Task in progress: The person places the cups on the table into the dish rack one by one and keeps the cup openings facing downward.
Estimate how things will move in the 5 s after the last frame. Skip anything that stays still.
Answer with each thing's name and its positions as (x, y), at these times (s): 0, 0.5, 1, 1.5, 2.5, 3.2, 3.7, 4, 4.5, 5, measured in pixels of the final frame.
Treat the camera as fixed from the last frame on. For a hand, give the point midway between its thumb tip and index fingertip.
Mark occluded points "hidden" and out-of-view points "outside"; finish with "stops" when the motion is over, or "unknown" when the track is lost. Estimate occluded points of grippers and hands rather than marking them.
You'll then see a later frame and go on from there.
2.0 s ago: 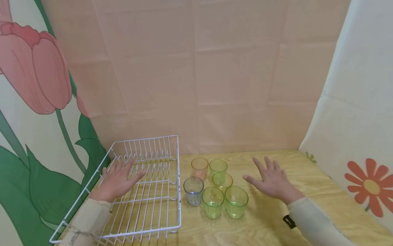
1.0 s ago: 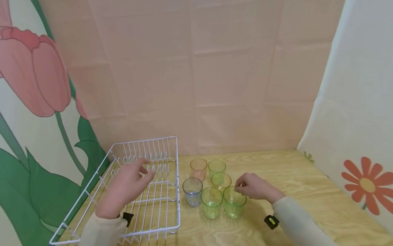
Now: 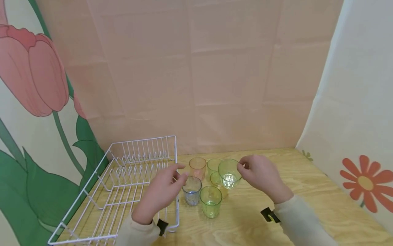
green transparent cup: (230, 174) (213, 175) (207, 177) (208, 177) (207, 180) (203, 176) (199, 181) (199, 182) (192, 186) (179, 184)
left hand: (197, 170) (208, 167) (209, 175) (210, 170) (211, 170) (206, 167) (206, 171) (205, 171) (201, 178) (187, 176)
right hand: (248, 168) (231, 171) (226, 173) (225, 167) (221, 169) (218, 173) (215, 180) (214, 181) (206, 188) (208, 188)

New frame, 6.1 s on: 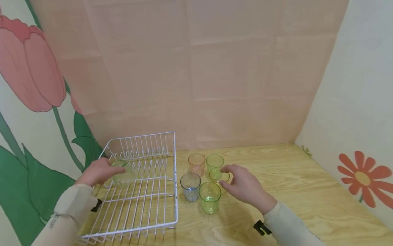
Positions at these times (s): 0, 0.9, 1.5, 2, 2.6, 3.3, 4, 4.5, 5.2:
green transparent cup: (123, 174) (116, 181) stops
green transparent cup: (210, 197) (210, 197) (210, 197) (210, 197) (210, 198) (212, 191) (208, 181) (206, 183) (209, 188)
left hand: (128, 173) (122, 181) (123, 179) (135, 164) (169, 172) (193, 179) (208, 173) (209, 174) (212, 182)
right hand: (230, 178) (232, 179) (232, 185) (231, 188) (227, 193) (228, 185) (226, 176) (222, 177) (224, 172)

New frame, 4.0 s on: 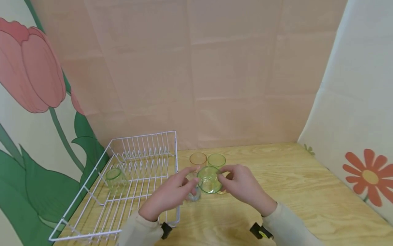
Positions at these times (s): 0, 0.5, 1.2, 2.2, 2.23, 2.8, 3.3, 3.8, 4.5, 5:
green transparent cup: (209, 180) (207, 182) (211, 187) (206, 185) (206, 185) (203, 183) (204, 185) (204, 187) (201, 194) (193, 193)
left hand: (210, 172) (211, 174) (214, 181) (211, 176) (210, 176) (208, 178) (209, 181) (211, 177) (213, 184) (204, 186)
right hand: (228, 175) (224, 176) (226, 171) (222, 176) (222, 177) (221, 180) (220, 177) (218, 183) (215, 193) (215, 195)

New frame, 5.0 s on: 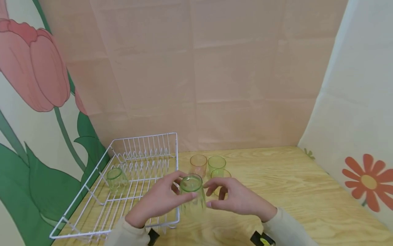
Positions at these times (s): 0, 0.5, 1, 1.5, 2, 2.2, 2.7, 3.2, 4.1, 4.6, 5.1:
green transparent cup: (193, 194) (153, 175) (142, 174) (140, 175) (140, 177) stops
yellow transparent cup: (220, 180) (220, 180) (220, 180) (220, 180) (220, 180) (220, 180) (220, 180) (220, 180) (219, 182) (218, 182) (212, 181)
left hand: (203, 187) (161, 167) (150, 168) (148, 173) (148, 176) (147, 176) (146, 174) (156, 172) (201, 193) (206, 185) (206, 179)
right hand: (215, 196) (218, 199) (218, 203) (219, 203) (221, 199) (229, 187) (239, 177) (239, 175) (238, 178) (236, 176) (231, 176)

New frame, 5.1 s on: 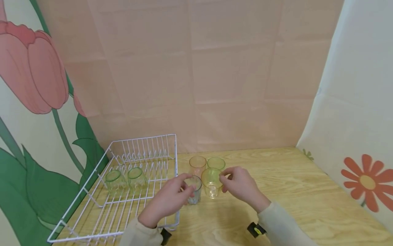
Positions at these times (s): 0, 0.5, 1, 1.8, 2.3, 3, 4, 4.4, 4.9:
yellow transparent cup: (212, 183) (209, 187) (208, 189) (211, 193) (210, 191) (207, 189) (209, 192) stops
left hand: (206, 180) (211, 176) (211, 179) (213, 188) (213, 181) (209, 180) (215, 184) (213, 188) (213, 192)
right hand: (231, 177) (227, 182) (225, 182) (224, 174) (222, 176) (221, 182) (221, 183) (219, 188) (219, 192)

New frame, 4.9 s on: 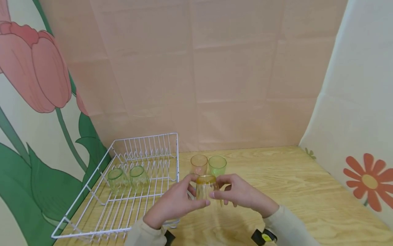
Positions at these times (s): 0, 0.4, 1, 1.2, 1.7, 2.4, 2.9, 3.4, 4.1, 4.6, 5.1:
yellow transparent cup: (208, 192) (207, 194) (204, 194) (200, 191) (177, 180) (160, 169) (160, 173) stops
left hand: (214, 190) (215, 189) (215, 189) (209, 185) (185, 173) (170, 165) (169, 171) (168, 172) (167, 176) (172, 167) (194, 180)
right hand: (220, 190) (219, 193) (217, 195) (218, 194) (222, 188) (220, 191) (219, 192) (220, 193) (218, 191) (217, 187) (214, 181)

